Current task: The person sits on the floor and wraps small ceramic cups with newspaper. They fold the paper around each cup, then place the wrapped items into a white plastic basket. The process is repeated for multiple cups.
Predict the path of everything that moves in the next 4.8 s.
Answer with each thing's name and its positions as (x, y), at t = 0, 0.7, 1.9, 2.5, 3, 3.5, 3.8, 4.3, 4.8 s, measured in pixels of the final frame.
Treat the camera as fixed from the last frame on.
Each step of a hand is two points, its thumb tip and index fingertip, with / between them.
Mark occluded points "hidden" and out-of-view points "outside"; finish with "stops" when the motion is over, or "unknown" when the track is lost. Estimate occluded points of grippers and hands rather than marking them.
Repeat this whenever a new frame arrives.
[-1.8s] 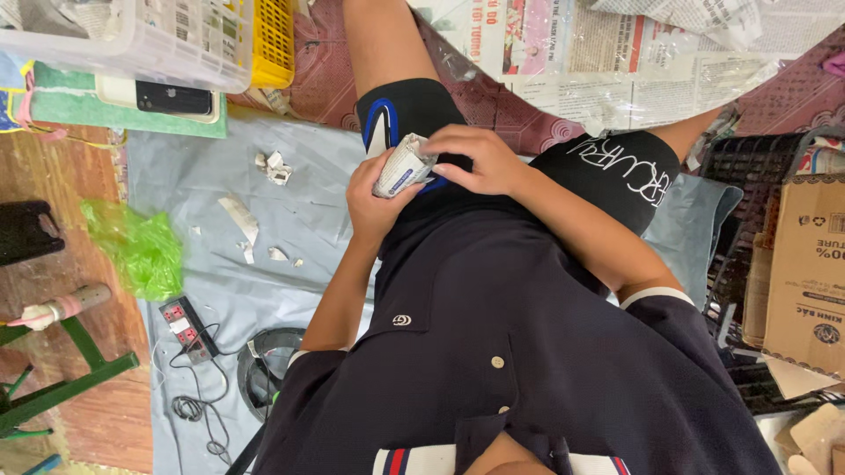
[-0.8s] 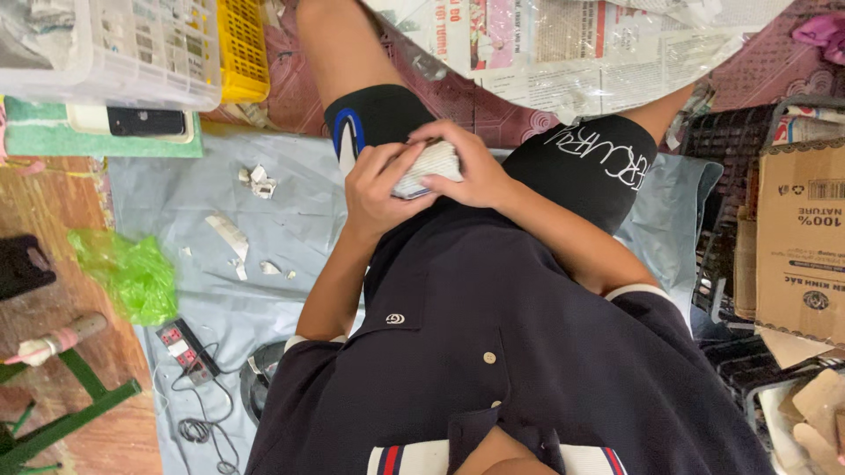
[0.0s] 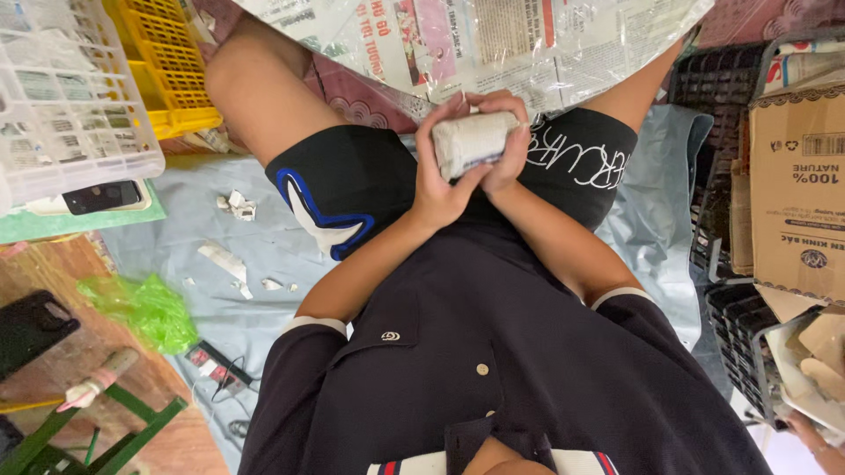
newspaper-wrapped cup: (473, 142) (458, 4) outside stops
black smartphone: (102, 197) (102, 197) (102, 197) (105, 195) (106, 200) (100, 204) (105, 202) (113, 199) (123, 197)
left hand: (488, 163)/(444, 104) (483, 38)/outside (209, 200)/(188, 195) (123, 179)/(128, 210) (117, 189)/(113, 210) (111, 186)/(94, 216) (130, 182)/(107, 216) (168, 192)/(63, 199) (169, 202)/(71, 194)
right hand: (523, 129)/(488, 110) (490, 103)/(505, 65) (355, 228)/(337, 209) (340, 244)/(321, 233) (342, 242)/(325, 231) (342, 238)/(328, 229) (344, 236)/(330, 227) (350, 227)/(337, 218) (351, 223)/(340, 214)

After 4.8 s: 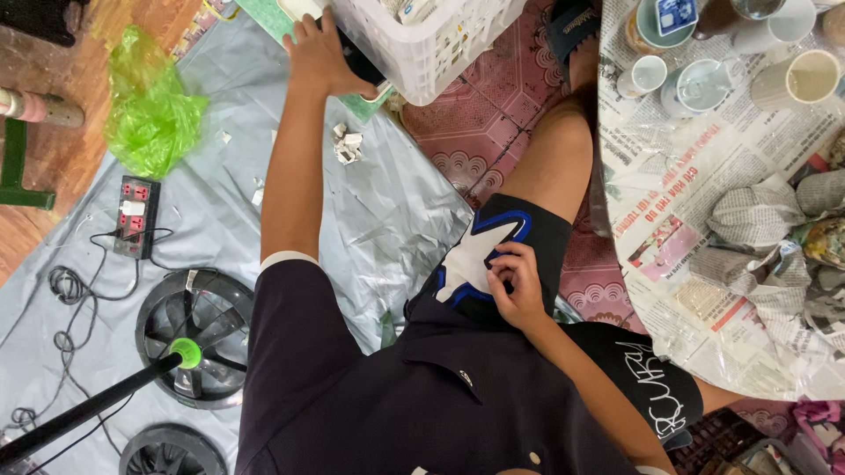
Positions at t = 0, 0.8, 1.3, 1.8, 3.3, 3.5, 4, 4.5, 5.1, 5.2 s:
black smartphone: (357, 61) (333, 53) (287, 110) (285, 85) (381, 72) stops
newspaper piece with blue headline: hidden hidden hidden hidden hidden hidden outside outside (679, 312) (669, 317)
left hand: (367, 96)/(320, 8) (347, 61)/(300, 32) (275, 92)/(301, 93) (269, 67)/(300, 69) outside (407, 41)/outside outside outside (664, 351)/(722, 316) (656, 356)/(712, 320)
right hand: (490, 272)/(494, 261) (490, 274)/(494, 267) (491, 272)/(496, 266) (491, 271)/(495, 266) (524, 281)/(526, 255) (521, 274)/(523, 251) (515, 270)/(518, 250) (534, 280)/(539, 262) (649, 321)/(671, 299) (640, 328)/(657, 306)

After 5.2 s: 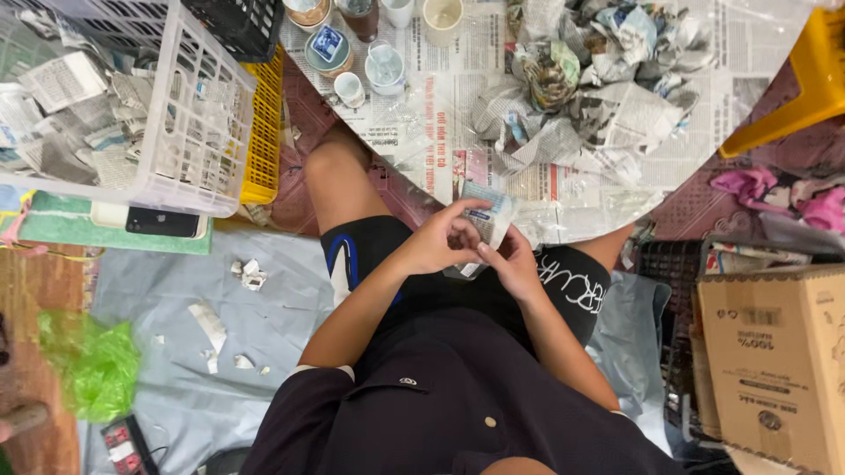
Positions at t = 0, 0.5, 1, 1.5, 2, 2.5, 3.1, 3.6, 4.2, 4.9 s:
newspaper piece with blue headline: (481, 224) (476, 239) (470, 252) (466, 255) (445, 248) (354, 217) (351, 232) (349, 249) (354, 228) (351, 227)
cream ceramic cup: (442, 17) hidden hidden hidden hidden hidden hidden hidden hidden (451, 55)
left hand: (481, 259)/(490, 205) (443, 244)/(442, 202) (444, 260)/(441, 228) (469, 307)/(465, 231) (403, 218)/(399, 206) (294, 210)/(291, 202) (384, 252)/(377, 225) (377, 250)/(363, 216) (417, 238)/(395, 194) (418, 236)/(395, 196)
right hand: (481, 246)/(485, 221) (503, 248)/(500, 239) (508, 252)/(508, 249) (493, 261)/(495, 257) (495, 246)/(495, 242) (429, 183)/(441, 179) (390, 212)/(406, 177) (403, 240)/(400, 215) (431, 132)/(429, 106) (441, 69)/(439, 66)

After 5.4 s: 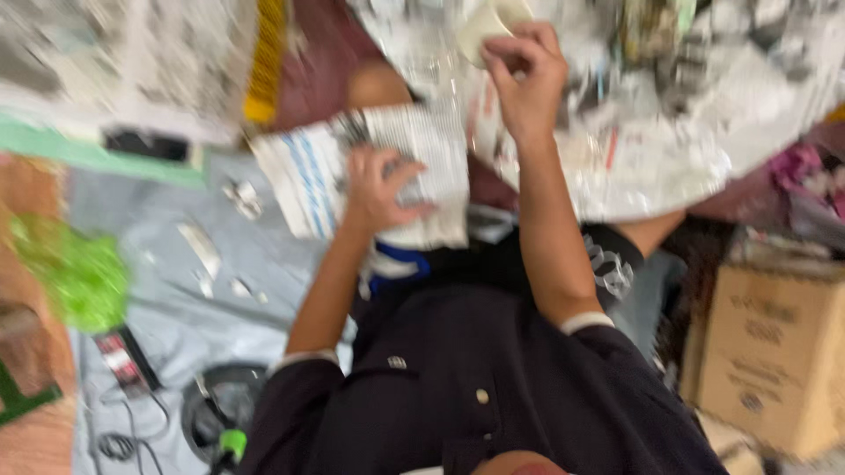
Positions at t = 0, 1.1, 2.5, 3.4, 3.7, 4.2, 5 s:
newspaper piece with blue headline: (367, 175) (379, 181) (381, 198) (388, 224) (388, 221) (387, 247) (403, 236)
cream ceramic cup: (491, 29) (374, 190) (379, 216) (376, 212) (378, 212) (386, 238) (403, 233)
left hand: (435, 208)/(424, 170) (302, 157)/(303, 151) (394, 229)/(385, 216) (371, 184)/(381, 169) (376, 187)/(388, 171) (389, 207)/(404, 192) (417, 264)/(413, 201)
right hand: (486, 57)/(489, 47) (396, 221)/(390, 227) (392, 222)/(381, 198) (433, 231)/(437, 204) (433, 217)/(434, 222) (414, 263)/(396, 231) (418, 245)/(411, 234)

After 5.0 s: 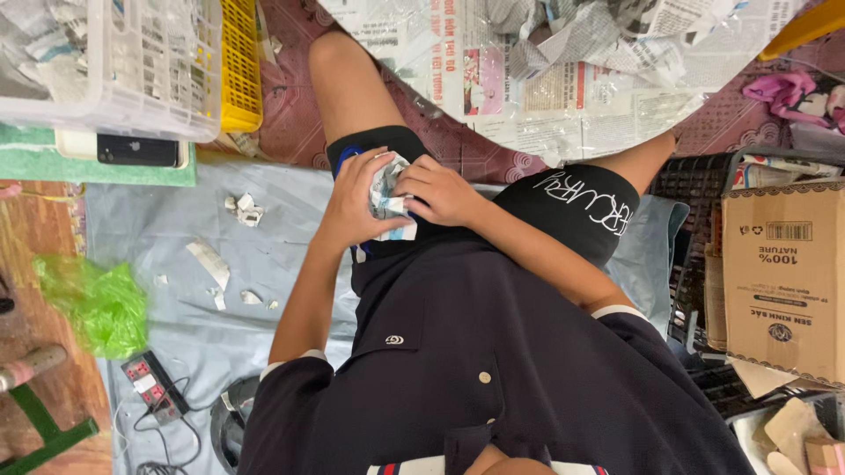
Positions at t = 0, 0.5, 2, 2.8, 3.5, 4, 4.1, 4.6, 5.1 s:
newspaper piece with blue headline: (389, 195) (392, 182) (553, 25) (542, 56) (530, 58) (526, 56) (526, 57) (514, 51) (502, 56)
cream ceramic cup: (388, 193) (392, 184) (553, 25) (542, 56) (530, 58) (526, 56) (526, 57) (514, 51) (502, 56)
left hand: (407, 222)/(392, 155) (409, 200)/(389, 152) (562, 16)/outside (541, 70)/outside (528, 52)/outside (525, 52)/outside (523, 52)/outside (519, 47)/outside (508, 67)/(536, 4)
right hand: (406, 206)/(397, 194) (405, 229)/(393, 195) (544, 54)/(565, 5) (588, 31)/(564, 41) (561, 27)/(548, 20) (563, 39)/(549, 25) (566, 31)/(559, 18) (536, 60)/(537, 42) (526, 55)/(527, 62)

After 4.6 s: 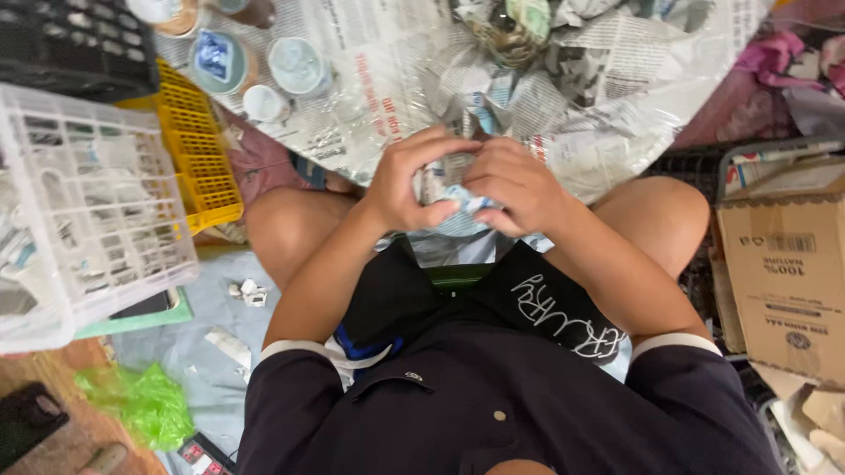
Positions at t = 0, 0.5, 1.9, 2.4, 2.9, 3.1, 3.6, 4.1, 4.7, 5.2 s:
newspaper piece with blue headline: (453, 194) (445, 193) (407, 13) (407, 5) (413, 38) stops
cream ceramic cup: (453, 194) (445, 193) (407, 15) (407, 8) (413, 38) stops
left hand: (454, 207)/(470, 145) (450, 224)/(464, 143) (423, 28)/outside (435, 30)/outside (402, 124)/(382, 81) (375, 205)/(371, 175) (113, 318)/(104, 311) (55, 166)/(42, 156) unknown
right hand: (474, 216)/(472, 190) (465, 204)/(469, 199) (435, 204)/(445, 152) (433, 210)/(435, 162) (453, 210)/(449, 184) (446, 228)/(440, 211) (322, 349)/(287, 334) (261, 366)/(215, 350) (295, 343)/(263, 323) (389, 295)/(371, 236)

